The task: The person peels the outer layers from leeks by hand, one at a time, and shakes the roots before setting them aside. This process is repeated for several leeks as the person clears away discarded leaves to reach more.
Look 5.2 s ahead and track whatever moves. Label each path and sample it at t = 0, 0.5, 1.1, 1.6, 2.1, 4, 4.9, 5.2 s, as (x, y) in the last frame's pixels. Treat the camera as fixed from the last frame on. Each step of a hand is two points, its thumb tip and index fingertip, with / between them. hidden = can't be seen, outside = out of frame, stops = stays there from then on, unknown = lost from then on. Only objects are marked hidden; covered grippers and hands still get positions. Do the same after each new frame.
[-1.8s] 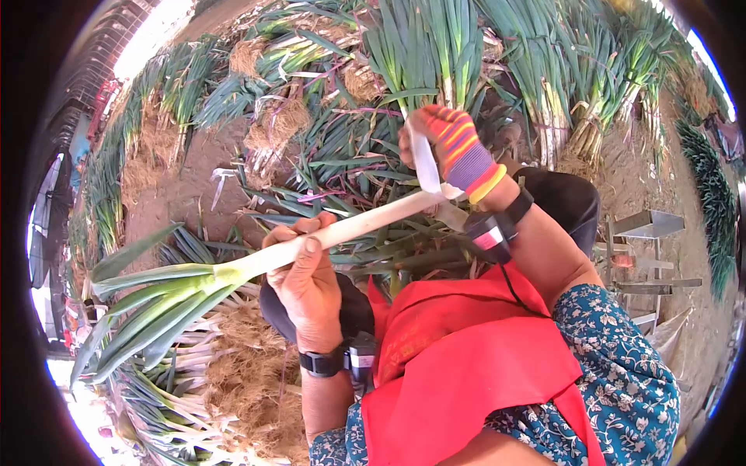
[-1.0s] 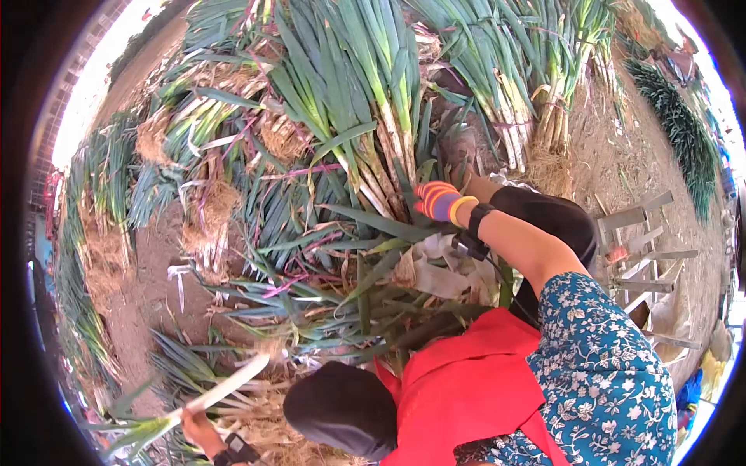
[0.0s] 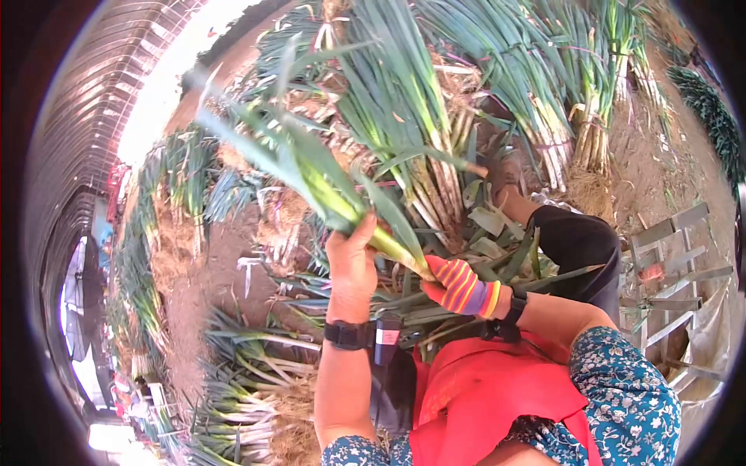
leek: (361, 227) (284, 355) (279, 325) (311, 223) (302, 349) hidden hidden hidden
leek: hidden hidden hidden hidden hidden (432, 135) (293, 263) (293, 254)
left hand: (367, 215)/(369, 211) (263, 354)/(265, 341) (300, 339)/(298, 321) (436, 363)/(445, 348) (348, 334)/(349, 329) (369, 216)/(376, 220) (308, 282)/(307, 279) (346, 293)/(352, 293)
right hand: (422, 289)/(419, 262) (436, 301)/(431, 289) (413, 349)/(413, 337) (424, 328)/(406, 304) (422, 332)/(410, 320) (437, 202)/(431, 203) (388, 327)/(390, 318) (402, 342)/(403, 341)

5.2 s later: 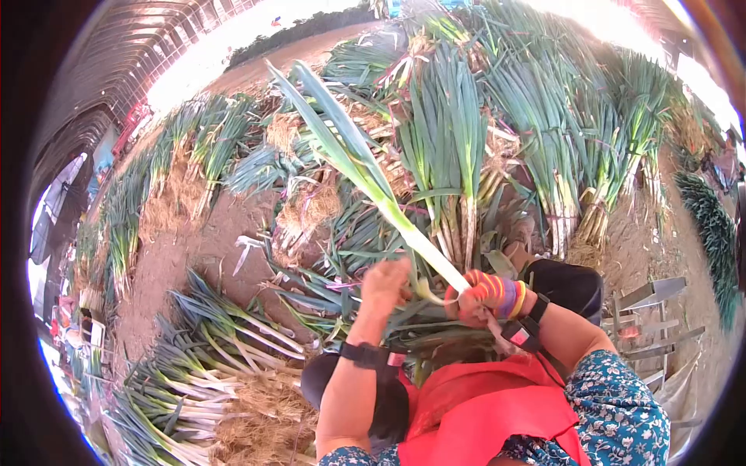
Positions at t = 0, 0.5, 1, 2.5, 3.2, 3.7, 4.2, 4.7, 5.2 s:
leek: (387, 207) (407, 280) (382, 263) (379, 276) (376, 277) (349, 285) (363, 274) (360, 282) (320, 310)
left hand: (406, 263)/(405, 269) (333, 246)/(325, 238) (380, 268)/(382, 251) (386, 276)/(388, 266) (381, 272)/(385, 267) (348, 274)/(348, 273) (380, 266)/(378, 269) (375, 272)/(369, 275) (243, 316)/(246, 318)
right hand: (462, 304)/(455, 310) (512, 364)/(500, 365) (474, 335)/(470, 332) (421, 296)/(415, 281) (394, 292)/(386, 277) (517, 282)/(516, 268) (405, 286)/(406, 274) (446, 324)/(450, 324) (560, 274)/(558, 269)

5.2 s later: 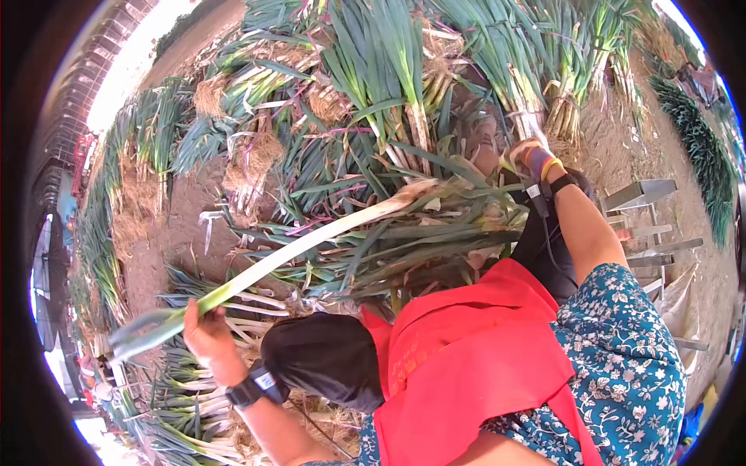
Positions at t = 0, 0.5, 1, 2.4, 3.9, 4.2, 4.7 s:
leek: (262, 268) (255, 271) (297, 270) (210, 276) hidden hidden hidden
leek: (415, 107) (415, 107) (415, 107) (415, 107) (286, 197) (259, 215) (289, 202)
left hand: (190, 302)/(194, 302) (195, 310)/(202, 302) (295, 266)/(296, 261) (203, 273)/(206, 272) (263, 179)/(257, 175) (224, 214)/(228, 207) (245, 206)/(249, 194)
right hand: (530, 174)/(527, 168) (384, 227)/(382, 201) (406, 241)/(405, 228) (426, 177)/(424, 164) (358, 196)/(364, 187) (476, 224)/(473, 206) (379, 229)/(374, 200)

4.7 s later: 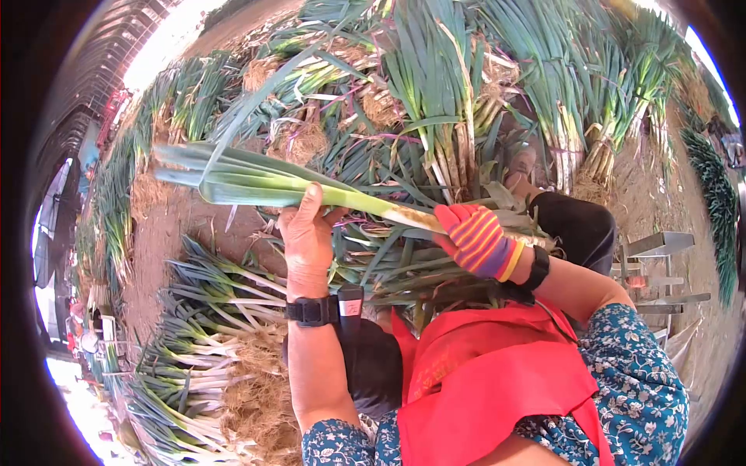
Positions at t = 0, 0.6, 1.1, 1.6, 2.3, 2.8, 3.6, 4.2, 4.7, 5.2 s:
leek: (332, 196) (364, 210) (340, 215) (322, 210) (332, 215) (312, 219) (328, 217) (307, 229) (319, 223) (321, 226)
left hand: (313, 189)/(315, 178) (346, 186)/(348, 177) (317, 198)/(314, 198) (301, 194)/(298, 192) (299, 204)/(295, 188) (279, 211)/(282, 213) (334, 211)/(334, 216) (296, 225)/(300, 224) (307, 219)/(312, 212) (315, 225)/(322, 215)
right hand: (436, 239)/(436, 209) (369, 202)/(360, 193) (499, 200)/(497, 186) (428, 236)/(421, 218) (454, 254)/(454, 254) (435, 260)/(431, 219) (427, 228)/(429, 223) (506, 231)/(507, 218) (450, 252)/(452, 247) (485, 251)/(489, 247)

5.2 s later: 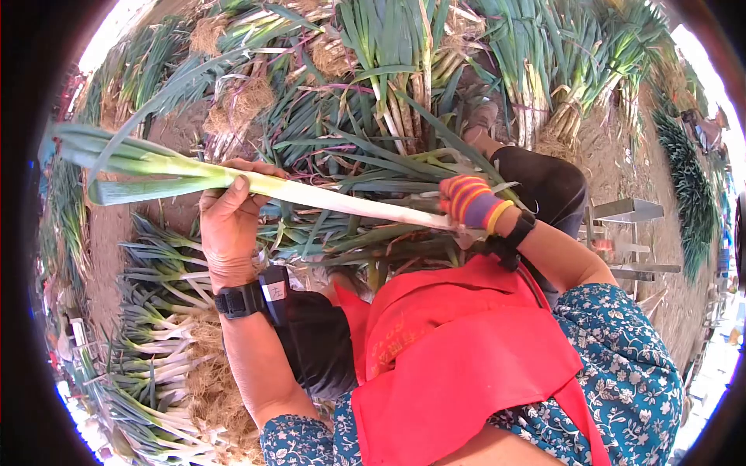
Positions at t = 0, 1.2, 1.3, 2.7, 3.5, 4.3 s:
leek: (262, 184) (244, 166) (246, 169) (273, 176) (269, 174) (244, 183)
left hand: (242, 175)/(251, 163) (263, 149)/(274, 160) (266, 153)/(281, 159) (255, 161)/(262, 167) (261, 158)/(270, 164) (237, 173)/(246, 167)
right hand: (443, 204)/(447, 200) (315, 195)/(310, 167) (316, 187)/(317, 168) (363, 175)/(363, 165) (361, 176)/(354, 160) (390, 174)/(386, 141)

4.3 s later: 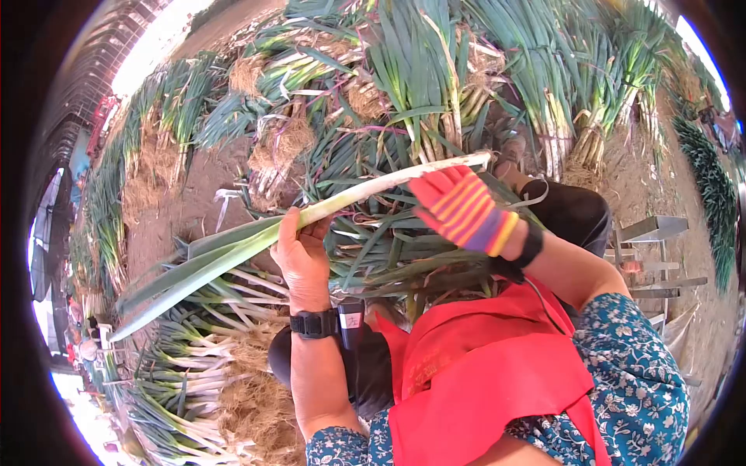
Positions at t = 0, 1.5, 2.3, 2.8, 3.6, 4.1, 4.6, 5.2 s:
leek: (297, 220) (320, 221) (308, 231) (294, 255) (256, 158) (368, 191) (358, 240) (366, 264)
left hand: (291, 211)/(298, 206) (290, 212)/(299, 216) (247, 250)/(257, 249) (242, 274)/(252, 265) (411, 179)/(423, 199) (417, 192)/(421, 178) (400, 226)/(396, 219) (403, 249)/(400, 243)
right hand: (424, 214)/(419, 185) (428, 213)/(426, 201) (455, 191)/(452, 191) (526, 195)/(522, 187) (440, 267)/(435, 248) (491, 221)/(500, 200) (481, 232)/(486, 218) (511, 195)/(515, 190)

